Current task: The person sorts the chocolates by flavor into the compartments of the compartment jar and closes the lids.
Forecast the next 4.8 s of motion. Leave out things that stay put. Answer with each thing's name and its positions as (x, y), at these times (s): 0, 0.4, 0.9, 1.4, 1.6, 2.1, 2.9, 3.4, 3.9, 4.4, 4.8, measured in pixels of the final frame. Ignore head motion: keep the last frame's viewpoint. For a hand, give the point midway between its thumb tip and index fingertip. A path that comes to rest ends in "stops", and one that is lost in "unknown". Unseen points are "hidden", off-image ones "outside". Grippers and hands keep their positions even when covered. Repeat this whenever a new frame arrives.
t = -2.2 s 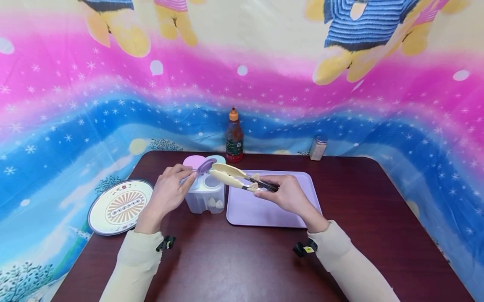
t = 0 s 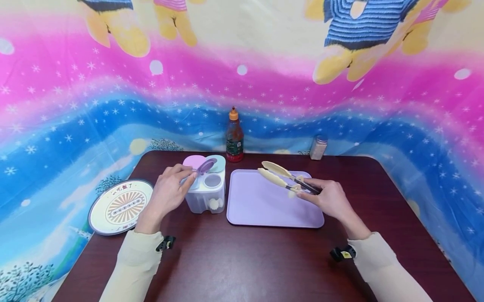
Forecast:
cream-tipped metal tongs: (292, 183) (301, 188) (308, 195) (309, 199) (310, 201) (310, 201) (305, 199) (297, 195) (287, 191) (271, 187) (261, 185)
white chocolate ball: (291, 195) (291, 195) hidden hidden hidden (288, 192) (281, 192) (272, 186) (260, 180) (243, 175) (230, 174)
right hand: (302, 188) (313, 193) (318, 200) (320, 204) (321, 205) (320, 205) (315, 204) (308, 201) (298, 198) (283, 192) (271, 190)

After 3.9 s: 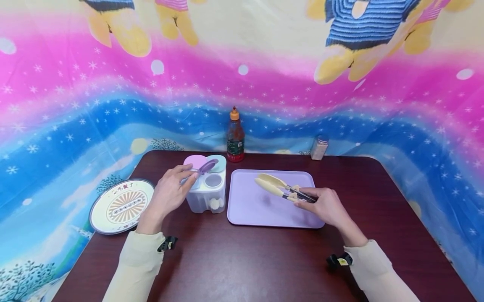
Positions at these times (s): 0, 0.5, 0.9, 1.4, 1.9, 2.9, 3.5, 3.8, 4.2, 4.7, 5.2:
cream-tipped metal tongs: (287, 191) (272, 187) (262, 185) (247, 185) (241, 185) (258, 185) (282, 189) (293, 192) (304, 195) (313, 197) (317, 198)
white chocolate ball: (261, 180) (244, 175) (231, 173) (216, 173) (216, 181) (217, 197) stops
right hand: (298, 198) (283, 192) (271, 190) (258, 189) (251, 189) (268, 189) (293, 194) (304, 198) (314, 201) (324, 202) (328, 203)

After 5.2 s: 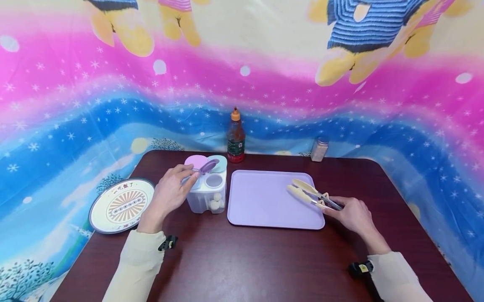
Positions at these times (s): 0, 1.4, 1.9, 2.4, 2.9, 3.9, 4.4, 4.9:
cream-tipped metal tongs: (317, 199) (315, 197) (304, 194) (292, 191) (276, 190) (250, 186) (244, 187) (244, 186)
white chocolate ball: (297, 190) (292, 187) (279, 181) (266, 178) (247, 177) (218, 173) (215, 178) (218, 201)
right hand: (328, 204) (326, 204) (314, 200) (303, 197) (285, 195) (259, 191) stops

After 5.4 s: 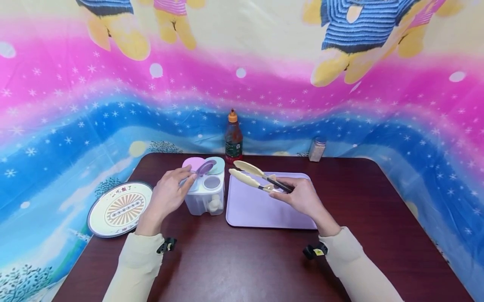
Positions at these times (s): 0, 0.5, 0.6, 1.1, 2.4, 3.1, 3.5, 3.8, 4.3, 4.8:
cream-tipped metal tongs: (265, 182) (286, 178) (291, 177) (307, 176) (338, 181) (338, 188) (338, 191) stops
right hand: (274, 187) (296, 182) (300, 181) (316, 180) (346, 182) (345, 190) (346, 194) (347, 195) (346, 185) (326, 180)

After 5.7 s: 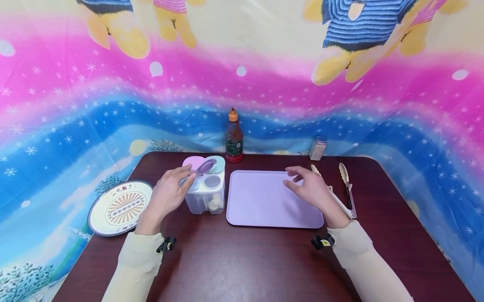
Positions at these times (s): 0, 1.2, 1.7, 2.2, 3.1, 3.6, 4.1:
purple flip lid: (205, 167) hidden (206, 167) (206, 167) (210, 178) stops
right hand: (288, 175) (238, 171) (222, 167) (217, 166) (223, 175) (219, 179) (219, 179)

